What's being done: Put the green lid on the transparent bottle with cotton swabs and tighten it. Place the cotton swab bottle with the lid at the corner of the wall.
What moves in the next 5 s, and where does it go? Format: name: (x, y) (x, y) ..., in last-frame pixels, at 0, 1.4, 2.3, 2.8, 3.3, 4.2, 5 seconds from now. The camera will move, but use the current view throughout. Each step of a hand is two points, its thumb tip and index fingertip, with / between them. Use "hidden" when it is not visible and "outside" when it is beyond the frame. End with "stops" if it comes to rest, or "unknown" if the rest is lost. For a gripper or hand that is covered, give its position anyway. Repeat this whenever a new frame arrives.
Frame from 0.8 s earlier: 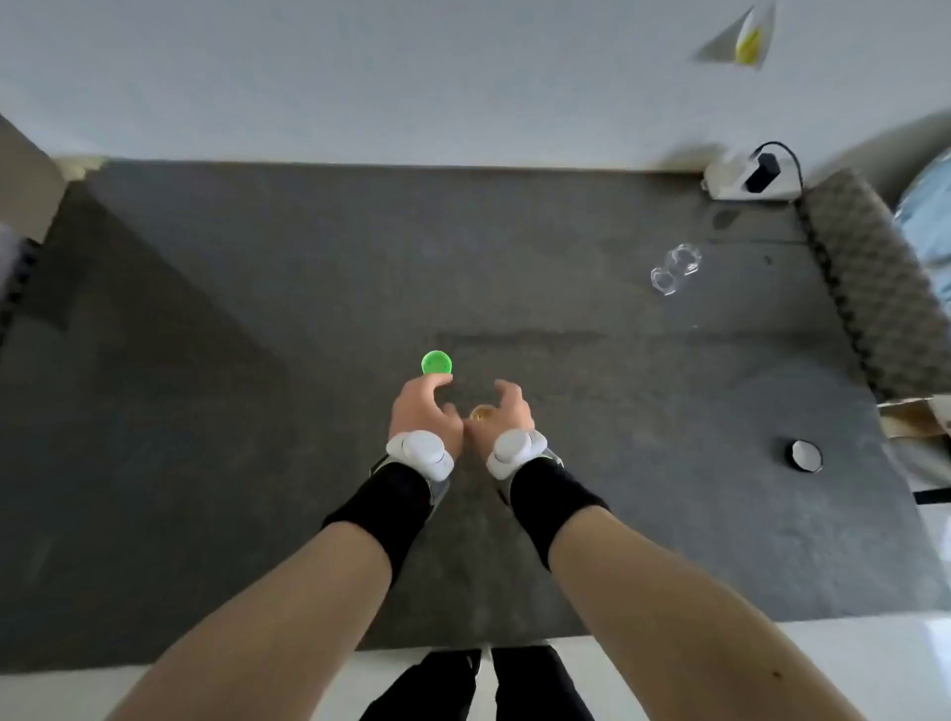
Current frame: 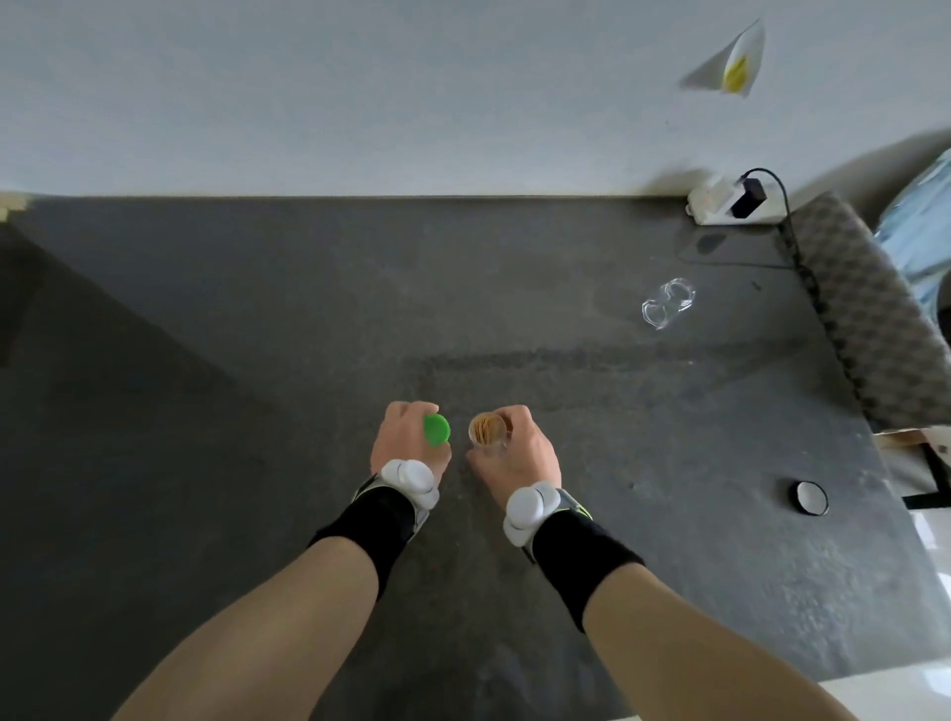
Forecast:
green lid: (435, 430) (521, 433) (535, 409) (546, 399) (552, 393) (559, 362) (595, 172)
transparent cotton swab bottle: (489, 433) (547, 443) (557, 422) (567, 414) (571, 408) (582, 385) (595, 195)
left hand: (438, 446)/(436, 417) (541, 450)/(522, 430) (557, 429)/(538, 383) (570, 410)/(546, 371) (569, 407)/(554, 371) (579, 373)/(556, 343) (611, 174)/(606, 186)
right hand: (475, 451)/(491, 425) (537, 461)/(528, 419) (544, 439)/(545, 397) (553, 431)/(554, 387) (555, 428)/(560, 381) (563, 385)/(567, 361) (599, 197)/(598, 186)

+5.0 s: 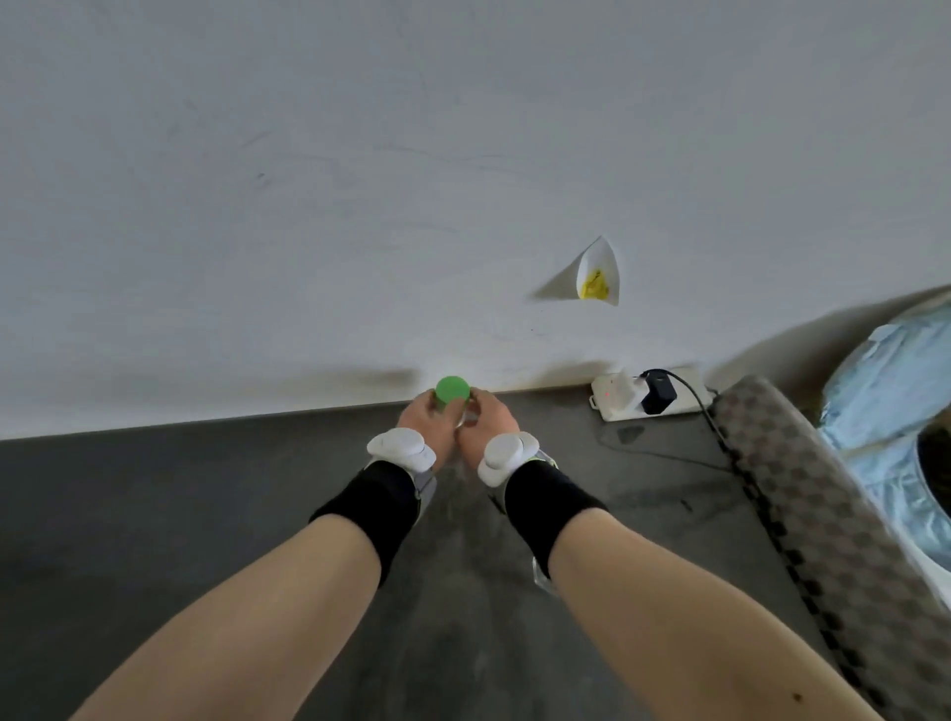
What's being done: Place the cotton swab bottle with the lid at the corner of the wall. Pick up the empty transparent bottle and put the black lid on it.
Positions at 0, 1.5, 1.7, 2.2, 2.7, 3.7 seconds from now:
empty transparent bottle: (542, 577) outside outside outside outside outside
left hand: (465, 398)/(467, 406) outside outside outside outside outside
right hand: (456, 423)/(462, 399) outside outside outside outside outside

